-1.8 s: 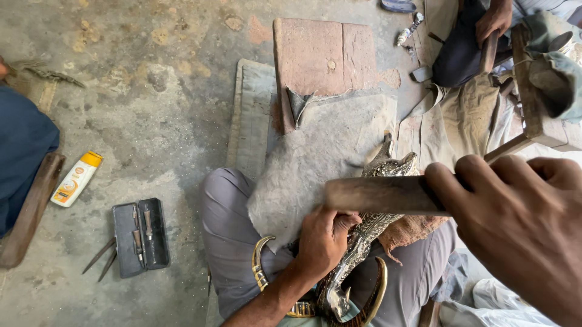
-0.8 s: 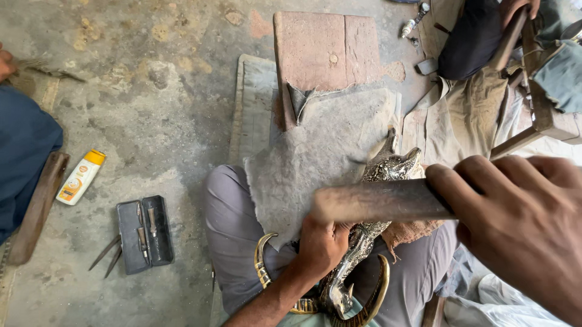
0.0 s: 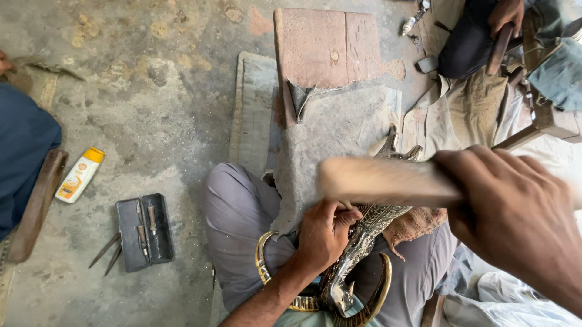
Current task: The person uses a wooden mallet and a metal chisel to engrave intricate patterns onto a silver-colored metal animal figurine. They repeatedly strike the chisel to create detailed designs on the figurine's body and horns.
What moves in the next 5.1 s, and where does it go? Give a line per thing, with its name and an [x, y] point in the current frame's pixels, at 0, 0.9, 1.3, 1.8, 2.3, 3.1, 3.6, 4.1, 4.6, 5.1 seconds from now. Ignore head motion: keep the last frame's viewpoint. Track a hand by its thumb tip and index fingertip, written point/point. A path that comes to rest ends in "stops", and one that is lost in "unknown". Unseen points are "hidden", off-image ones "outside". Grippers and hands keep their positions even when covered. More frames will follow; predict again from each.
engraved silver ibex figurine with gold horns: [375, 218] [375, 218] [375, 218] [375, 218] [375, 218] [417, 272] [442, 157] [378, 125] [377, 137] [409, 142]
flat wooden mallet stick: [414, 183] [422, 185] [416, 184] [499, 184] [432, 294] hidden hidden hidden hidden hidden
small metal chisel: [344, 206] [338, 203] [343, 205] [290, 210] [282, 285] outside [255, 245] hidden hidden hidden
left hand: [359, 209]/[351, 206] [349, 204]/[343, 201] [354, 207]/[349, 207] [306, 215]/[303, 214] [282, 285]/[276, 279] outside [259, 254]/[264, 244] unknown
right hand: [451, 197]/[437, 159] [474, 205]/[459, 157] [461, 186]/[441, 148] [482, 209]/[505, 195] [434, 287]/[443, 285] outside/[426, 323] outside outside [551, 4]/outside outside

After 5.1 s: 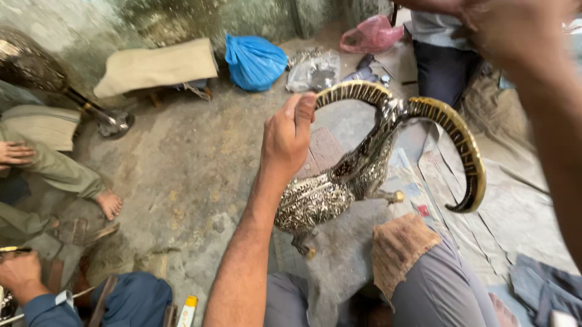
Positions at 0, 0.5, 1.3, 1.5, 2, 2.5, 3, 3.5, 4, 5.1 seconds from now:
engraved silver ibex figurine with gold horns: [338, 186] [329, 169] [323, 185] [325, 174] [309, 182] [293, 198] [279, 199] [274, 187] [273, 196] [295, 189]
flat wooden mallet stick: hidden outside [368, 174] [372, 152] [339, 215] [346, 176] [323, 207] [363, 176] [325, 175] [340, 275]
left hand: [308, 89]/[309, 105] [280, 86]/[282, 92] [284, 100]/[276, 100] [282, 103]/[273, 102] [243, 135]/[241, 129] [210, 165]/[211, 158] [201, 180]/[196, 184] [195, 184]/[189, 187] [194, 183]/[189, 185] [212, 177]/[206, 182]
right hand: [423, 57]/[447, 33] [478, 306]/[486, 277] [361, 191]/[370, 167] [331, 184]/[360, 165] [347, 216]/[336, 174] [359, 206]/[354, 171] [334, 220]/[347, 185] [351, 197]/[366, 169] [323, 197]/[326, 166] [341, 296]/[344, 243]

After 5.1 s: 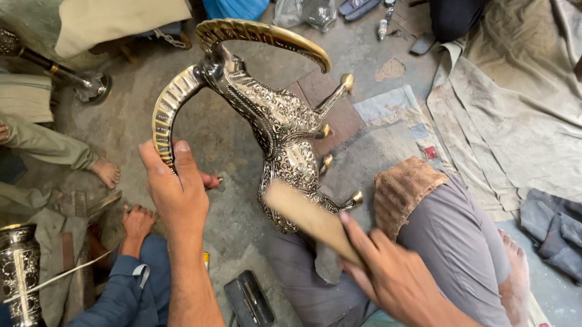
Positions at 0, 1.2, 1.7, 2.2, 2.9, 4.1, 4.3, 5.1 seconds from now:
engraved silver ibex figurine with gold horns: [286, 145] [298, 114] [312, 108] [252, 92] [276, 132] [295, 126] [299, 133] [304, 122]
flat wooden mallet stick: [336, 234] [487, 221] [523, 206] [521, 180] [358, 105] [361, 163] [348, 211] [356, 185]
left hand: [180, 140]/[177, 147] [269, 46]/[250, 56] [250, 54]/[252, 58] [191, 29]/[166, 19] [260, 38]/[253, 52] [245, 34]/[237, 46] [258, 52]/[247, 61] [261, 27]/[240, 34]
right hand: [338, 255]/[338, 201] [483, 256]/[496, 223] [494, 228]/[513, 209] [495, 210]/[509, 193] [331, 117]/[323, 75] [359, 200]/[363, 154] [350, 227]/[349, 174] [352, 196]/[360, 166]

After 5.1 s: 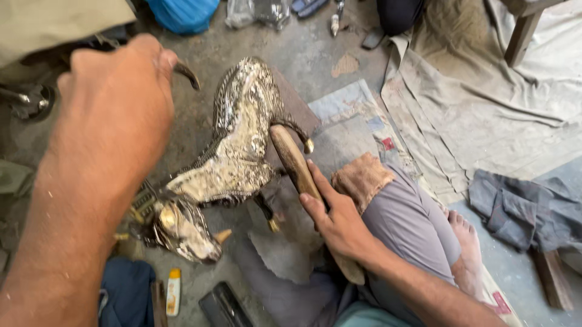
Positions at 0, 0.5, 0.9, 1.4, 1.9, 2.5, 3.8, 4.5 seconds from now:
engraved silver ibex figurine with gold horns: [238, 150] [237, 166] [238, 158] [236, 158] [240, 159] [238, 155] [239, 136] [240, 143]
flat wooden mallet stick: [314, 200] [266, 166] [293, 190] [317, 202] [318, 190] [334, 149] [321, 241] [303, 269]
left hand: [170, 59]/[151, 67] [193, 75]/[172, 84] [197, 63]/[180, 72] [156, 68]/[139, 73] [223, 141]/[196, 137] [237, 125]/[191, 130] [201, 21]/[201, 36] [280, 85]/[237, 82]
right hand: [310, 212]/[317, 178] [282, 190]/[279, 147] [291, 199]/[301, 148] [310, 201]/[325, 167] [309, 174]/[322, 144] [329, 161]/[332, 106] [329, 272]/[327, 226] [280, 104]/[283, 97]

